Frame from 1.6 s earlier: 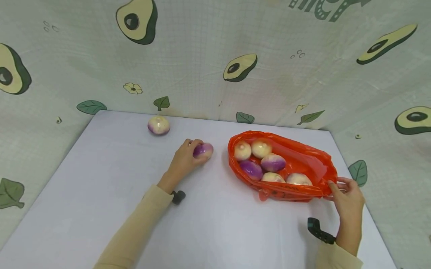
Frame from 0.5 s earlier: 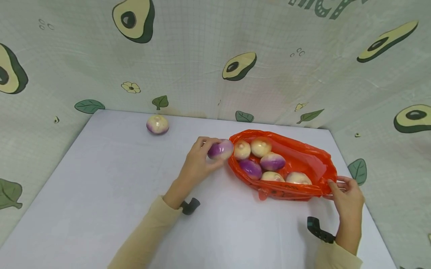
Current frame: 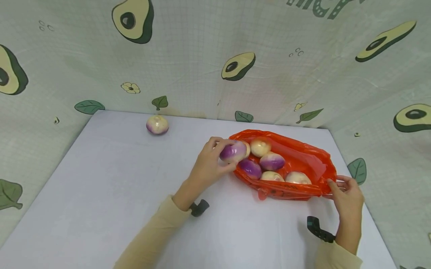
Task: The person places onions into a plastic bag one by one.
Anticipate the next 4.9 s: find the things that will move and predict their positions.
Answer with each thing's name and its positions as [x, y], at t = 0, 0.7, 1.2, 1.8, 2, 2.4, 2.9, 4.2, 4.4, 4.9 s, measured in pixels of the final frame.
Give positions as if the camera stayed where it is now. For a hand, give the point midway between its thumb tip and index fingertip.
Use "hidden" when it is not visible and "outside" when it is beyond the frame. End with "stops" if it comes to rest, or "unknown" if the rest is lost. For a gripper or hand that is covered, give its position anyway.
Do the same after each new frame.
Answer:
purple and white onion: [233, 152] [255, 158] [277, 166] [289, 171] [291, 173] [292, 169] [294, 163] [303, 164] stops
left hand: [235, 154] [260, 160] [282, 167] [293, 172] [290, 173] [287, 172] [292, 171] [287, 158] [279, 153] [260, 142]

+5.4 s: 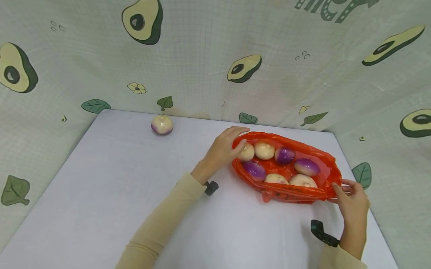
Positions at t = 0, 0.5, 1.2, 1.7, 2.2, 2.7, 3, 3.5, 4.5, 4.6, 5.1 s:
white onion with purple base: [162, 125] [162, 125] [162, 125] [162, 125] [162, 125] [162, 125] [164, 125] [164, 124] [168, 128] [168, 129] [170, 133]
left hand: [249, 136] [238, 132] [218, 126] [205, 121] [187, 117] [171, 118] [165, 118] [162, 119] [168, 123] [168, 124] [170, 129]

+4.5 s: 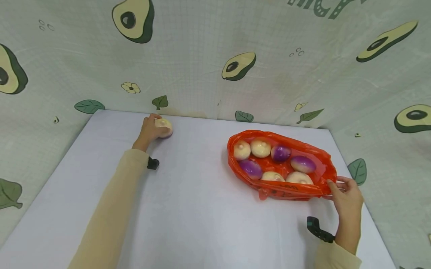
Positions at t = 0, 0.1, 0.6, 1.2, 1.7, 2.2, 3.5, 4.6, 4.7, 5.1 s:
white onion with purple base: [162, 128] [162, 129] [164, 133] [172, 141] [180, 150] [188, 159] [220, 163] [259, 157] [261, 156] [265, 155]
left hand: [163, 123] [163, 123] [165, 128] [173, 138] [184, 149] [191, 159] [226, 163] [268, 158] stops

